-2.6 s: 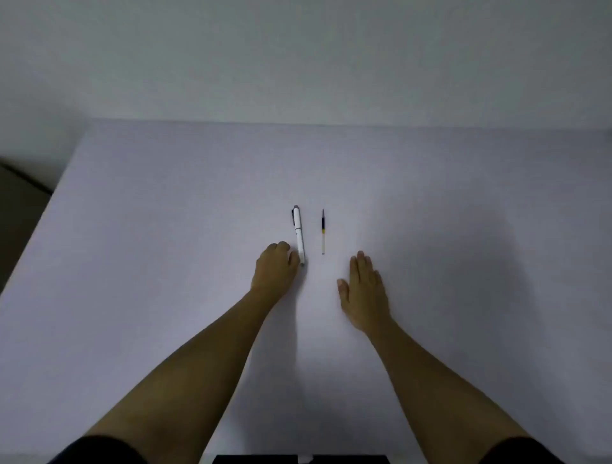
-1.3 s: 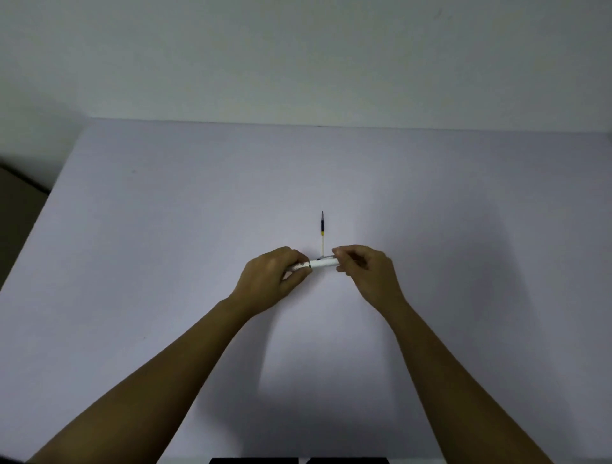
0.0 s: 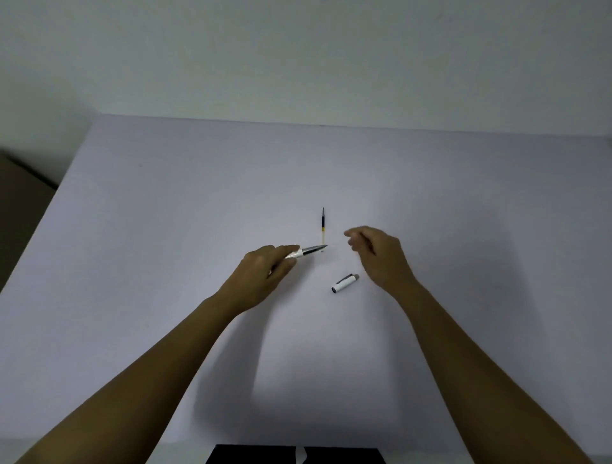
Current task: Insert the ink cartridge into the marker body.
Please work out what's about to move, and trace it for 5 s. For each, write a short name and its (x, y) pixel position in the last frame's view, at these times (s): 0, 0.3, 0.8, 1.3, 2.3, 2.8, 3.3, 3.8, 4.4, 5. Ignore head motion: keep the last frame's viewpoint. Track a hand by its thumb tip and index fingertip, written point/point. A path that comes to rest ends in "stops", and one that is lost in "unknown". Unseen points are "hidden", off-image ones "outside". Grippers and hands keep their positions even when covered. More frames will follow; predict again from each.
white pen barrel: (288, 256) (301, 258) (310, 262) (306, 262) (306, 262) (306, 259) (307, 254) (304, 251) (309, 259) (301, 256)
gray pen grip section: (314, 249) (328, 255) (333, 260) (338, 261) (340, 259) (336, 257) (334, 250) (331, 244) (331, 242) (358, 291)
left hand: (290, 257)/(298, 250) (295, 264)/(298, 255) (304, 268)/(304, 259) (299, 271)/(300, 261) (299, 268)/(297, 261) (301, 263)/(298, 258) (303, 258)/(300, 251) (299, 256)/(297, 247) (307, 266)/(306, 255) (302, 262)/(299, 257)
right hand: (357, 233)/(347, 235) (333, 242)/(339, 258) (330, 261)/(326, 266) (326, 268)/(331, 267) (330, 261)/(331, 258) (330, 259)/(332, 252) (333, 250)/(335, 246) (331, 244)/(335, 238) (334, 236)/(341, 230) (360, 278)/(364, 282)

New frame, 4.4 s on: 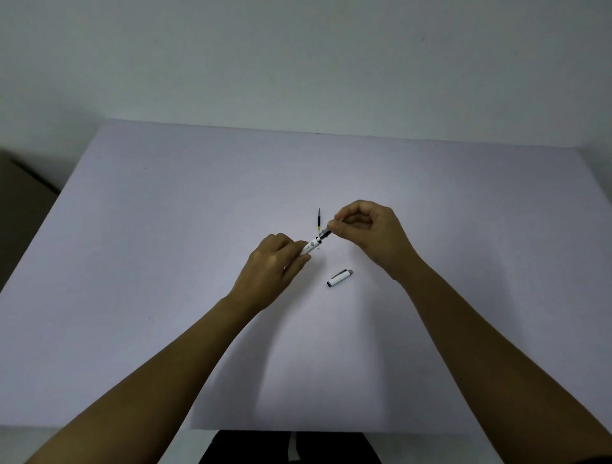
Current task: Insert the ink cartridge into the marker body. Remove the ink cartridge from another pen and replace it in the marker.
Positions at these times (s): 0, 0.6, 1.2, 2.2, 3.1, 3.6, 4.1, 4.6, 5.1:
white pen barrel: (306, 250) (298, 248) (296, 247) (292, 230) (284, 223) (283, 221) (296, 209) (299, 216) (297, 222)
gray pen grip section: (327, 232) (351, 284) (349, 283) stops
white ink cartridge: hidden (314, 231) (310, 229) (337, 225) hidden hidden (335, 225) stops
black and yellow ink cartridge: (318, 228) (318, 228) (318, 228) (318, 228) (317, 227) (313, 188) (311, 194) (314, 205) (311, 211)
left hand: (304, 255)/(303, 246) (299, 253)/(296, 249) (297, 252)/(295, 249) (291, 236)/(289, 234) (284, 229)/(281, 230) (281, 224)/(283, 221) (291, 215)/(289, 214) (295, 220)/(291, 223) (293, 228)/(287, 235)
right hand: (329, 225)/(335, 221) (353, 273)/(357, 277) (360, 265)/(361, 279) (331, 211)/(338, 213) (314, 219)/(321, 214) (318, 184)/(320, 178) (321, 185)/(318, 187) (367, 259)/(368, 255) (353, 273)/(362, 271)

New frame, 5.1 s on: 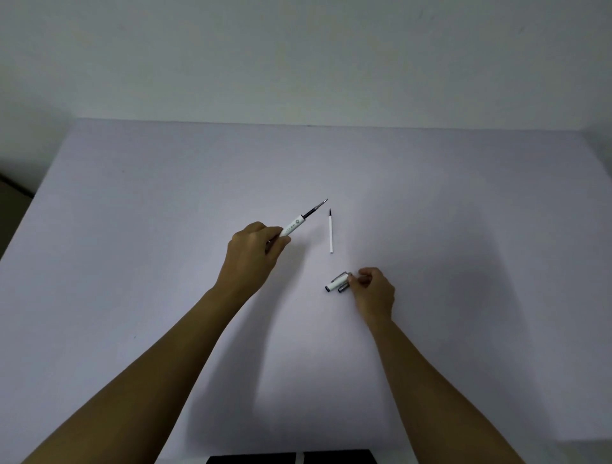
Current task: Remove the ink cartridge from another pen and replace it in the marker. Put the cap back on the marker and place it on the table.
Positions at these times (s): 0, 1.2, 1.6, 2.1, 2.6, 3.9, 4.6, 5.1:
white pen barrel: (289, 229) (304, 247) (301, 246) (302, 239) (301, 238) stops
gray pen grip section: (345, 287) (360, 228) (351, 229) (335, 234) (331, 238) (320, 233) stops
black and yellow ink cartridge: (304, 216) (323, 240) (320, 239) (322, 236) hidden hidden hidden hidden
left hand: (284, 236)/(278, 244) (298, 251)/(298, 251) (296, 250)/(295, 250) (295, 241)/(296, 242) (293, 241)/(296, 238) (283, 240)/(284, 240) stops
right hand: (351, 277)/(361, 274) (369, 227)/(374, 221) (358, 225)/(361, 217) (345, 233)/(345, 227) (338, 232)/(337, 241) (323, 227)/(329, 231) (327, 224)/(328, 230) (326, 226)/(330, 236)

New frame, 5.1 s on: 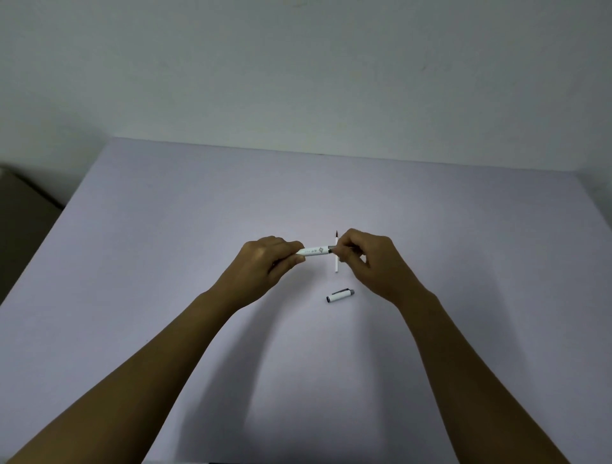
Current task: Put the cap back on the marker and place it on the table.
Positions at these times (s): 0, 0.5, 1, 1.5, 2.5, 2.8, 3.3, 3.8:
white pen barrel: (310, 252) (312, 251) (300, 249) (293, 251) (299, 253) (300, 257) (307, 253) (310, 255)
white pen cap with clip: (339, 296) (339, 296) (339, 296) (339, 282) (331, 249) (326, 249) (313, 233) (312, 234)
gray pen grip section: (335, 250) (337, 249) (330, 244) (323, 245) (317, 252) hidden hidden hidden
left hand: (301, 255)/(301, 253) (302, 254)/(303, 251) (291, 252)/(292, 251) (285, 254)/(286, 255) (289, 255)/(290, 257) (294, 262)/(290, 266) (306, 257)/(297, 269) (314, 260)/(308, 263)
right hand: (336, 244)/(339, 253) (339, 244)/(341, 253) (355, 262)/(353, 261) (343, 283)/(344, 281) (340, 248)/(331, 243) (334, 245)/(327, 240) (352, 277)/(364, 260) (351, 281)/(364, 262)

